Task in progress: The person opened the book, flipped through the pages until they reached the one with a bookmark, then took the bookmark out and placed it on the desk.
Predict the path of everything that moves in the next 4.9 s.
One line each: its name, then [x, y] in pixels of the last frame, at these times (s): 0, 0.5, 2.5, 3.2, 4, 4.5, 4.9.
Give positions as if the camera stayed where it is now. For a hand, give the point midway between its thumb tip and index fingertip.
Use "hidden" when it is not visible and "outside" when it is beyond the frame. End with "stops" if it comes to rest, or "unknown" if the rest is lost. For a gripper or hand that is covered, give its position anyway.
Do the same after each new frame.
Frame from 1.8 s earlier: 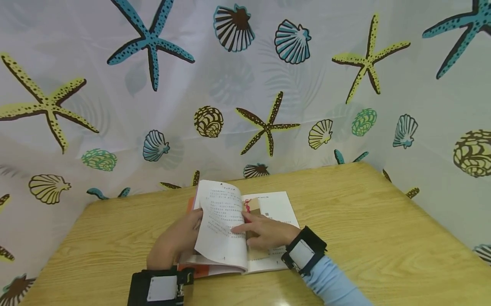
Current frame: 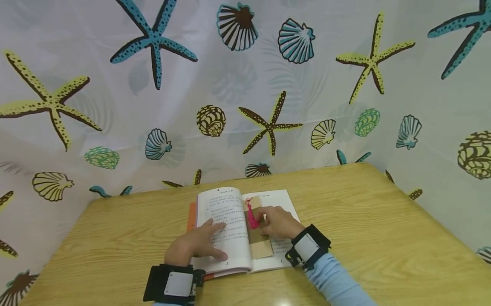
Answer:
orange paperback book: [247, 231] [247, 232] [248, 231] [248, 231] [245, 226] [266, 224] [275, 225]
brown bookmark with red tassel: [257, 227] [281, 222] hidden [323, 204] stops
left hand: [229, 236] [228, 236] [227, 236] [227, 234] [202, 200] [229, 188] [266, 235]
right hand: [259, 224] [283, 219] unknown

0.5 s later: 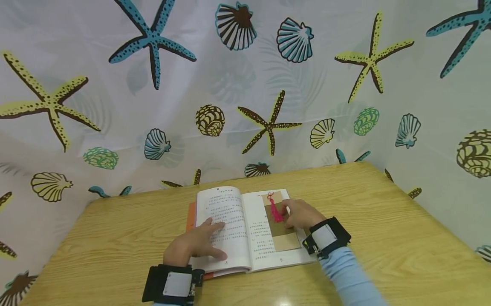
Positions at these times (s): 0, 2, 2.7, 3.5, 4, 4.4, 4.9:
orange paperback book: [247, 231] [247, 231] [247, 231] [245, 226] [265, 223] [275, 225] [275, 229]
brown bookmark with red tassel: [280, 222] hidden [322, 203] stops
left hand: [228, 236] [227, 236] [227, 234] [202, 200] [229, 187] [266, 234] [263, 246]

